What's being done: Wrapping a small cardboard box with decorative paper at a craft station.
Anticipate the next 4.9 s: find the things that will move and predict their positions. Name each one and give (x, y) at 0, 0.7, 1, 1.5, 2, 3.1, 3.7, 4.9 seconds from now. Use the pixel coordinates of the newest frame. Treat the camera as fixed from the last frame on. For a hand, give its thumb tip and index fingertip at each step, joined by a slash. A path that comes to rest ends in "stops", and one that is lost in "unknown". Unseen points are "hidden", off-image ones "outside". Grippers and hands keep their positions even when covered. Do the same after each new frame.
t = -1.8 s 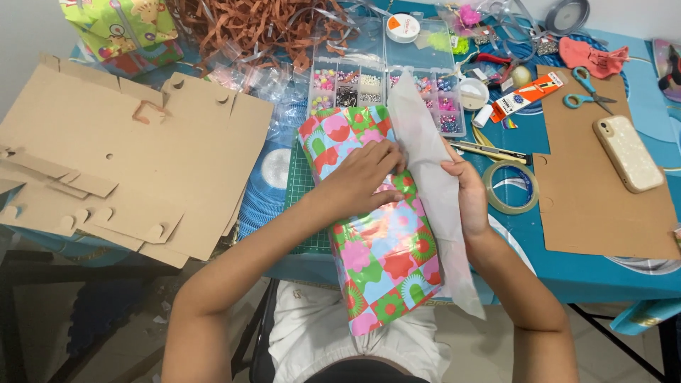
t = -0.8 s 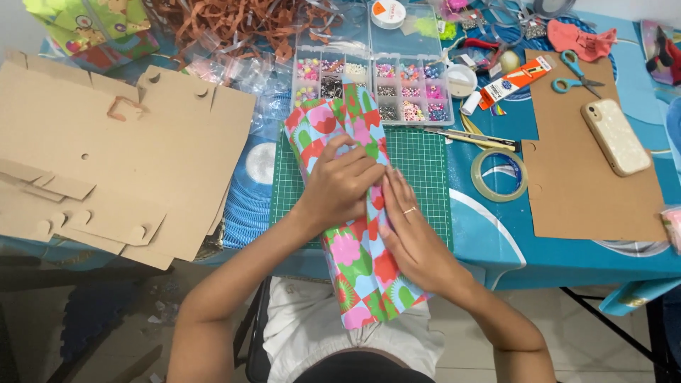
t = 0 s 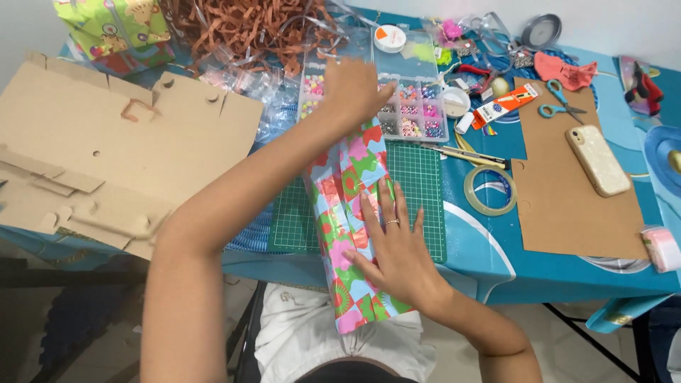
left hand: (397, 84)/(366, 97) (350, 99)/(373, 100) (365, 111)/(376, 114) (365, 110)/(371, 116) (356, 107)/(362, 111) (343, 215)/(358, 201) (335, 217)/(364, 217) (330, 212)/(361, 224)
right hand: (343, 251)/(361, 193) (342, 250)/(362, 193) (342, 250)/(361, 193) (342, 251)/(359, 193) (342, 252)/(343, 201) (381, 215)/(357, 205) (380, 221)/(364, 189) (397, 302)/(419, 279)

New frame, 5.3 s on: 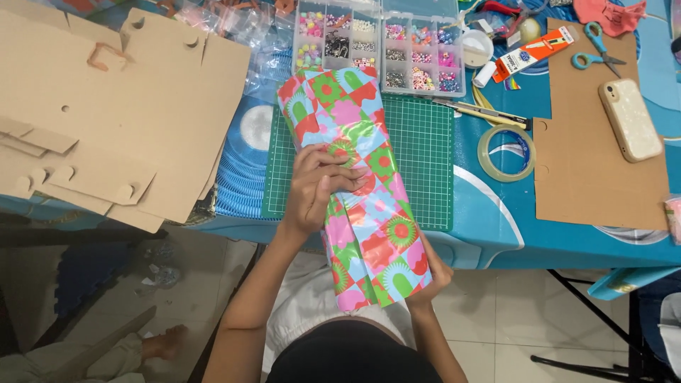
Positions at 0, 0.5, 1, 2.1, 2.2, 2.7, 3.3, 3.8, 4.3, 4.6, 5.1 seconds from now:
box in colorful floral wrapping paper: (355, 185) (356, 184) (357, 182) (362, 201) (365, 202) (367, 206) (369, 218) stops
left hand: (328, 177)/(359, 189) (330, 176)/(362, 184) (329, 174)/(357, 186) (348, 200)/(368, 207) (349, 201)/(368, 207) (355, 205)/(367, 210) (326, 208)/(372, 219) (319, 220)/(373, 225) (313, 215)/(373, 222) (329, 200)/(375, 217) (326, 196)/(374, 216)
right hand: (396, 255)/(420, 239) (398, 267)/(420, 259) (361, 281)/(356, 278) (395, 139)/(390, 106) (379, 132)/(375, 99) (377, 87)/(359, 64) (333, 109)/(308, 116) (335, 115)/(318, 114) (354, 107)/(339, 104) (387, 28)/(374, 20) (431, 125)/(414, 102)

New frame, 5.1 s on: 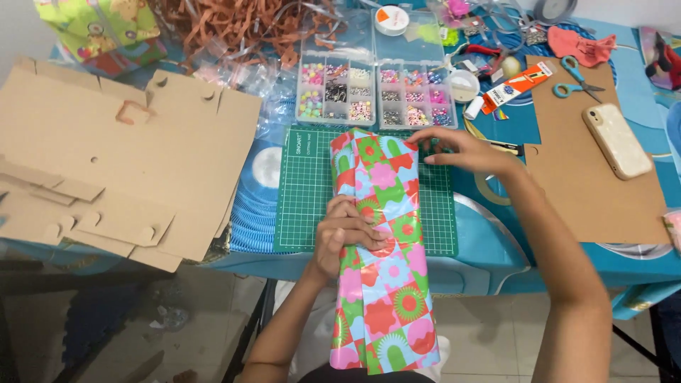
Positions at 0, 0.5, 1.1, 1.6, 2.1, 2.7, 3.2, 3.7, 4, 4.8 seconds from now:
box in colorful floral wrapping paper: (381, 247) (383, 243) (383, 239) (388, 240) (385, 235) (386, 241) (386, 242) (386, 241) (385, 243) (377, 214)
left hand: (336, 230)/(381, 248) (336, 227)/(377, 250) (374, 224)/(319, 170) (366, 228)/(334, 164) (334, 203)/(326, 159) (355, 203)/(358, 163) (358, 203)/(358, 162) (340, 211)/(356, 203) (355, 250)/(386, 252) (345, 219)/(368, 204)
right hand: (429, 160)/(411, 140) (414, 144)/(398, 128) (409, 190)/(407, 152) (406, 184)/(407, 146) (409, 184)/(418, 141) (396, 200)/(400, 156) (379, 207)/(395, 162) (373, 207)/(393, 165) (371, 208)/(391, 165) (392, 249)/(364, 244)

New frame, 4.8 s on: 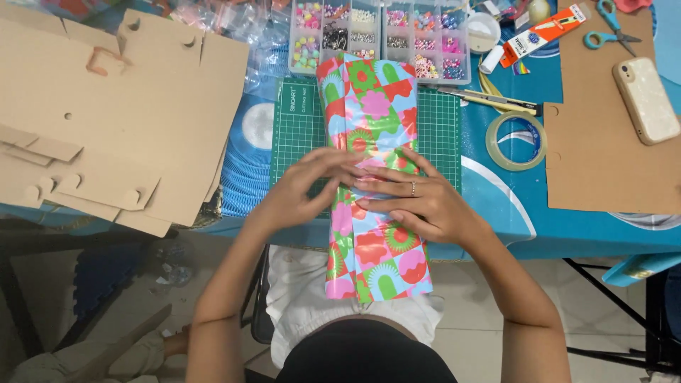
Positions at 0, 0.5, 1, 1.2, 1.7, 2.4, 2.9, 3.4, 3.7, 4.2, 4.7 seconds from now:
box in colorful floral wrapping paper: (373, 176) (371, 176) (371, 176) (371, 172) (369, 168) (368, 164) stops
left hand: (339, 180)/(363, 164) (333, 229)/(376, 243) (359, 252)/(388, 259) (355, 251)/(376, 253) (352, 245)/(367, 242) (358, 240)/(358, 239) (361, 241)/(356, 240) stops
right hand: (389, 213)/(360, 207) (386, 213)/(360, 211) (386, 215)/(358, 209) (385, 223)/(359, 208) (381, 231)/(360, 206) (378, 229)/(361, 203) (396, 241)/(424, 249) (408, 235)/(427, 254) (405, 242)/(426, 260) (430, 250)/(413, 258) (401, 235)/(389, 241)

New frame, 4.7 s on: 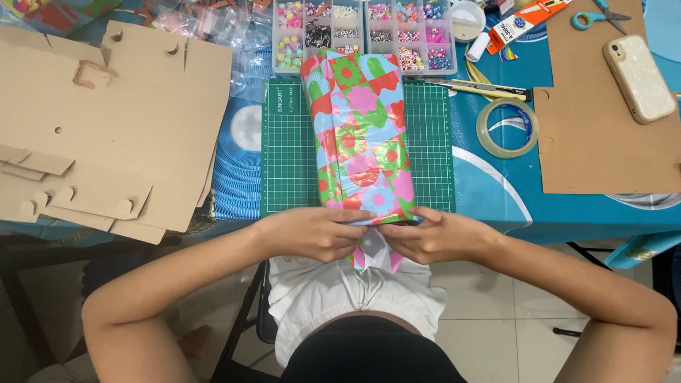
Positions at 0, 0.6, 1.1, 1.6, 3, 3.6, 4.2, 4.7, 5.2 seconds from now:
right hand: (396, 230)/(385, 236) (389, 234)/(369, 237) (378, 231)/(380, 216) (374, 231)/(391, 224) (396, 225)/(398, 201) (390, 220)/(394, 207) (354, 260)/(388, 266) (365, 256)/(378, 282) (357, 256)/(361, 268)

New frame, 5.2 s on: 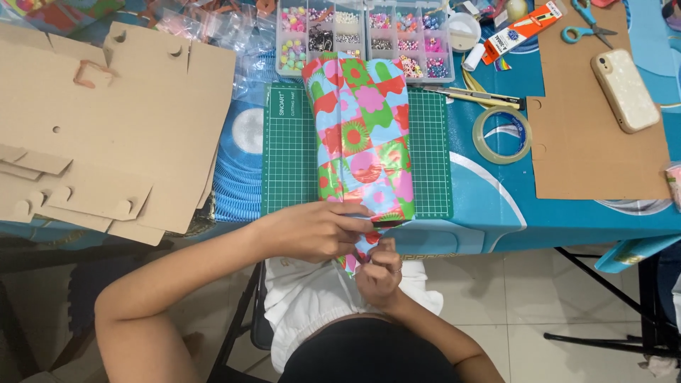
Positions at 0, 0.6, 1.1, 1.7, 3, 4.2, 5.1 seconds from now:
box in colorful floral wrapping paper: (362, 153) (361, 153) (362, 153) (362, 153) (344, 159) (389, 106) (403, 91)
left hand: (358, 246)/(349, 243) (354, 251)/(343, 248) (355, 252)/(342, 250) (351, 250)/(342, 248) (350, 261)/(344, 257) (356, 254)/(332, 253) (346, 238)/(347, 256)
right hand: (360, 258)/(363, 270) (376, 248)/(369, 246) (365, 242)/(370, 253) (379, 234)/(374, 246) (371, 225)/(356, 216) (400, 179)/(398, 151) (410, 162)/(406, 142)

